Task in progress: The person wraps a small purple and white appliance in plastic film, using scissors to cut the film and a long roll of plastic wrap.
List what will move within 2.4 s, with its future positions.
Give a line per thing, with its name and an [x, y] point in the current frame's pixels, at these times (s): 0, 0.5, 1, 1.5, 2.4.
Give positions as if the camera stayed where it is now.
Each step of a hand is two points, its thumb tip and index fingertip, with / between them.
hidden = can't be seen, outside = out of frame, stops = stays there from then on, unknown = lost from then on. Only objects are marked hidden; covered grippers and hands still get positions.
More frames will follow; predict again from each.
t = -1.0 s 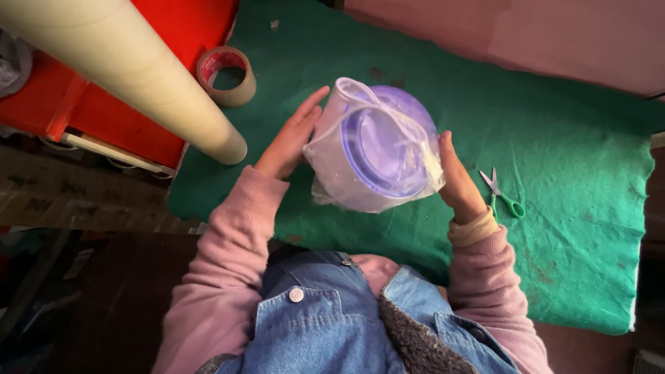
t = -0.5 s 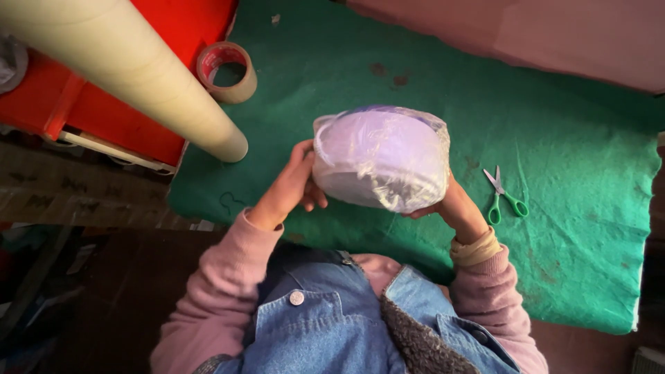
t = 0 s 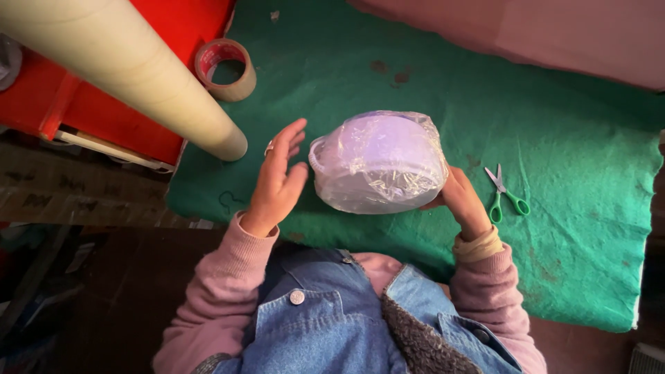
left hand: [308, 172]/[298, 122] [363, 188]/[334, 112] [376, 193]/[342, 110] [365, 196]/[351, 120] [361, 203]/[351, 126]
right hand: [436, 162]/[413, 165] [416, 187]/[457, 137] [401, 171]/[402, 157] [384, 219]/[383, 207] [438, 194]/[435, 188]

